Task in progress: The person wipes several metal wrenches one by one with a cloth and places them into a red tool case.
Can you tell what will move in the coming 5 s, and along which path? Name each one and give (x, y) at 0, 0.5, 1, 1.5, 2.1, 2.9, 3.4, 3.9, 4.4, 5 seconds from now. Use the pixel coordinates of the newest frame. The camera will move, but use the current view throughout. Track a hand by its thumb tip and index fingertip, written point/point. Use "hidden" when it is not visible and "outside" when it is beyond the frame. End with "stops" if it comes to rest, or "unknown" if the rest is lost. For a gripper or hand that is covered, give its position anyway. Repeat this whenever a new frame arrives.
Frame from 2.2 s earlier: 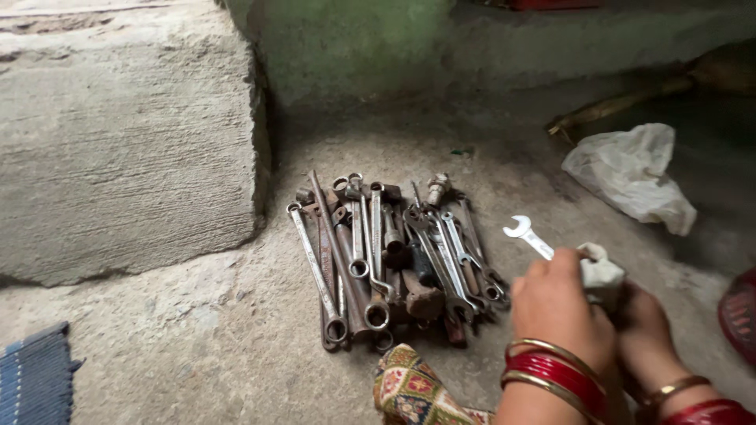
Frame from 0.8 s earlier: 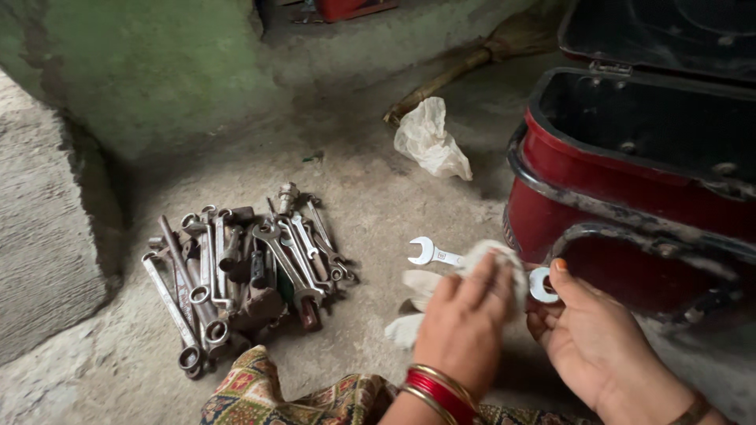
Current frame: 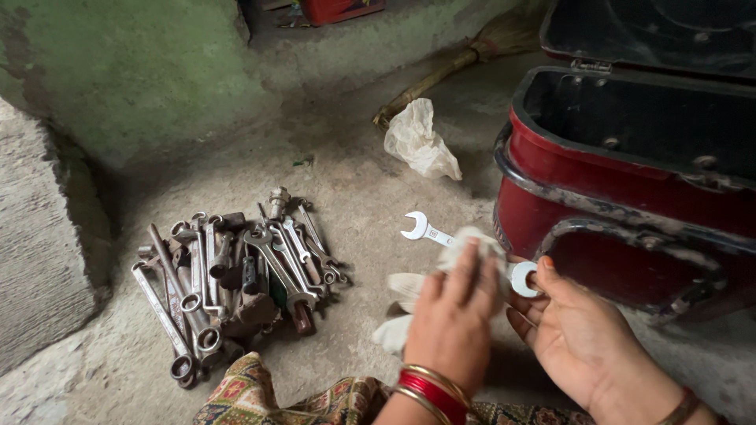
large silver open-ended wrench: (469, 250) (483, 254) (485, 261) (477, 266) (480, 274) (513, 284) (486, 294) (500, 302) (513, 311) (475, 286)
off-white wiping cloth: (463, 272) (501, 286) (430, 261) (423, 268) (433, 276) (506, 311) (477, 311) (463, 303) (482, 300) (445, 272)
left hand: (479, 300)/(493, 256) (499, 327)/(520, 270) (434, 292)/(446, 238) (434, 307)/(434, 240) (431, 308)/(432, 248) (508, 339)/(507, 277) (476, 353)/(468, 288) (499, 354)/(497, 273) (473, 323)/(459, 271) (453, 295)/(450, 253)
right hand: (548, 262)/(520, 268) (550, 261)/(527, 265) (558, 260)/(520, 266) (544, 264)/(518, 266) (548, 265)/(519, 272) (515, 287)/(505, 262) (514, 289)/(504, 263) (510, 289)/(501, 261) (508, 306)/(493, 306) (524, 285)/(492, 278)

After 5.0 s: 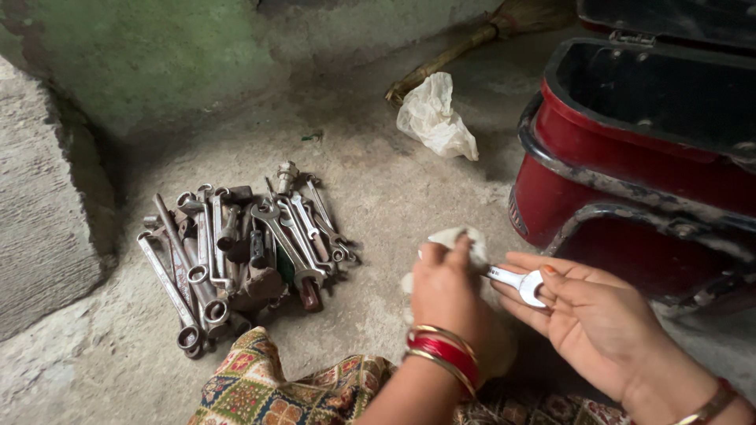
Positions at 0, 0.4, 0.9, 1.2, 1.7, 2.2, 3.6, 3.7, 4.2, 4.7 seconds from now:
large silver open-ended wrench: (494, 273) (488, 255) (477, 275) (483, 272) (511, 273) (531, 298) (509, 279) (533, 271) (494, 283) (521, 259)
off-white wiping cloth: (463, 257) (507, 263) (457, 288) (449, 297) (491, 303) (469, 276) (479, 272) (498, 262) (529, 259) (488, 282)
left hand: (471, 282)/(470, 237) (518, 290)/(506, 246) (443, 241)/(405, 219) (434, 240)/(410, 227) (482, 252)/(482, 219) (449, 237)/(441, 207) (485, 280)/(485, 254) (507, 278)/(507, 232) (539, 289)/(509, 228) (484, 265)/(464, 221)
right hand: (548, 273)/(512, 265) (553, 265)/(519, 256) (534, 266)/(496, 268) (539, 269)/(514, 271) (506, 298)/(499, 280) (531, 272)/(527, 229) (549, 254)/(537, 246) (559, 248)/(543, 245) (558, 267)/(536, 252) (611, 228)/(587, 221)

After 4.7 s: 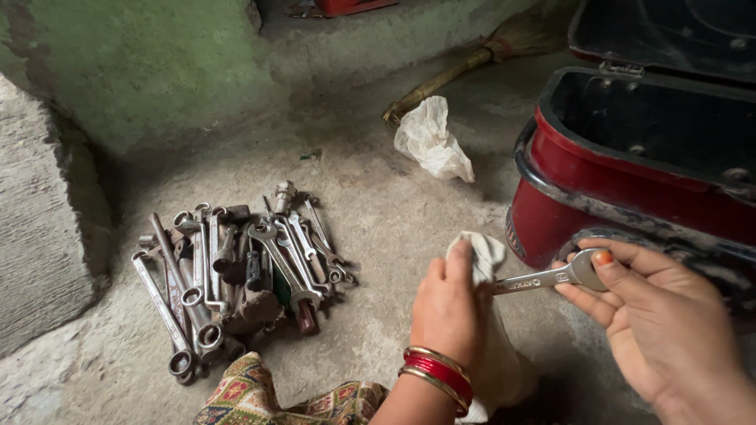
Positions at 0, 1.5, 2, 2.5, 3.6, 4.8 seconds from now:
large silver open-ended wrench: (520, 283) (742, 146) (705, 188) hidden hidden hidden
off-white wiping cloth: (487, 305) (472, 356) (472, 356) (472, 356) (472, 356) (359, 281)
left hand: (483, 289)/(463, 244) (644, 133)/(644, 113) (605, 165)/(607, 168) (638, 152)/(633, 150) (515, 273)/(483, 205) (385, 273)/(362, 250)
right hand: (608, 255)/(584, 247) outside outside outside (617, 242)/(622, 202) (394, 275)/(393, 258)

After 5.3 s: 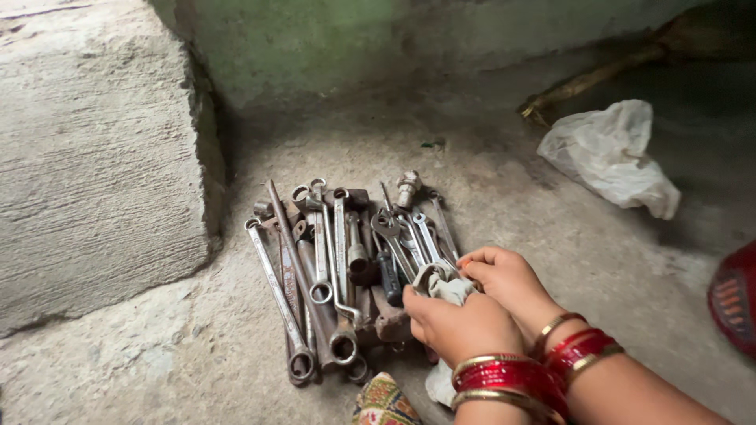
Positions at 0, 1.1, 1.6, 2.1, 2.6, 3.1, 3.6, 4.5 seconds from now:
small silver open-ended wrench: (429, 240) (449, 244) (648, 347) outside outside outside outside outside
off-white wiping cloth: (444, 290) (467, 261) (585, 310) outside outside outside (742, 399) outside
left hand: (492, 297)/(440, 267) (466, 265)/(445, 258) (586, 304)/(560, 275) outside outside outside outside outside
right hand: (465, 264)/(458, 263) (484, 255)/(480, 250) (675, 348)/(649, 339) outside outside outside outside outside

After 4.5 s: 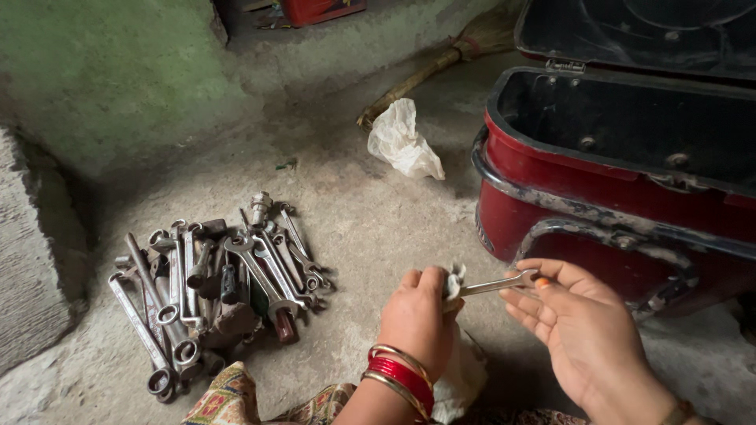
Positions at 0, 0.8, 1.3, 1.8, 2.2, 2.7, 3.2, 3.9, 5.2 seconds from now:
small silver open-ended wrench: (489, 287) (506, 302) (509, 295) (512, 289) (514, 284) hidden hidden (495, 290) (534, 251)
off-white wiping cloth: (456, 325) (465, 292) (476, 281) (470, 292) (475, 293) (462, 290) (462, 298) (484, 310) (435, 344)
left hand: (456, 303)/(444, 282) (453, 309)/(455, 256) (518, 325)/(503, 254) (522, 353)/(514, 281) (496, 333)/(518, 273) (479, 335)/(503, 263) (489, 316)/(493, 255) (474, 315)/(482, 269) (445, 310)/(413, 262)
right hand: (542, 274)/(521, 268) (536, 278)/(522, 262) (504, 293)/(493, 262) (530, 281)/(502, 270) (555, 270)/(530, 258) (531, 271)/(509, 265) (524, 283)/(510, 274) (536, 273)/(519, 266) (589, 237)/(574, 228)

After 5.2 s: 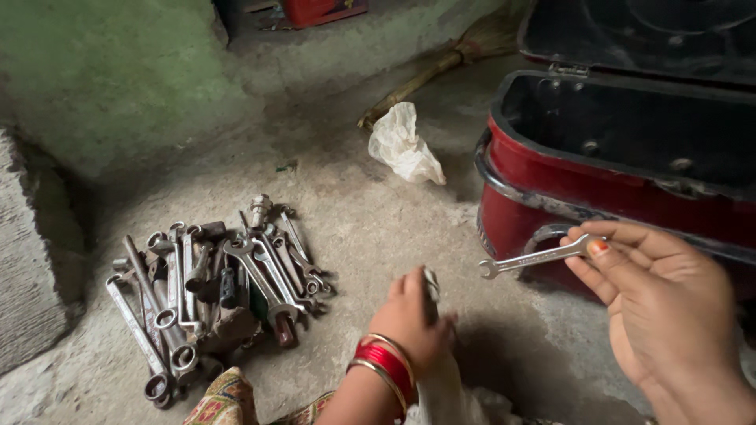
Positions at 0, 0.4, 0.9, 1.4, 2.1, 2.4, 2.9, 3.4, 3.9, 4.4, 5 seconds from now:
small silver open-ended wrench: (540, 256) (608, 217) (716, 140) (684, 163) (655, 168) (662, 177) hidden hidden hidden hidden hidden
off-white wiping cloth: (437, 348) (434, 306) (434, 306) (434, 306) (434, 306) (434, 306) (434, 306) (434, 306) (434, 306) (434, 306) (317, 295)
left hand: (448, 314)/(416, 264) (557, 254)/(542, 230) (646, 131)/(637, 127) (630, 161)/(615, 165) (602, 161)/(589, 160) (605, 156)/(590, 161) (629, 152)/(598, 169) (674, 207)/(616, 140) (382, 323)/(372, 265) (266, 278)/(268, 249) (339, 309)/(317, 268)
right hand: (597, 243)/(581, 234) (689, 202)/(676, 189) outside outside/(751, 180) (732, 168)/(709, 172) (728, 169)/(707, 178) (708, 187)/(698, 189) outside/(748, 155) (491, 279)/(489, 238) (389, 308)/(392, 268) (325, 283)/(316, 283)

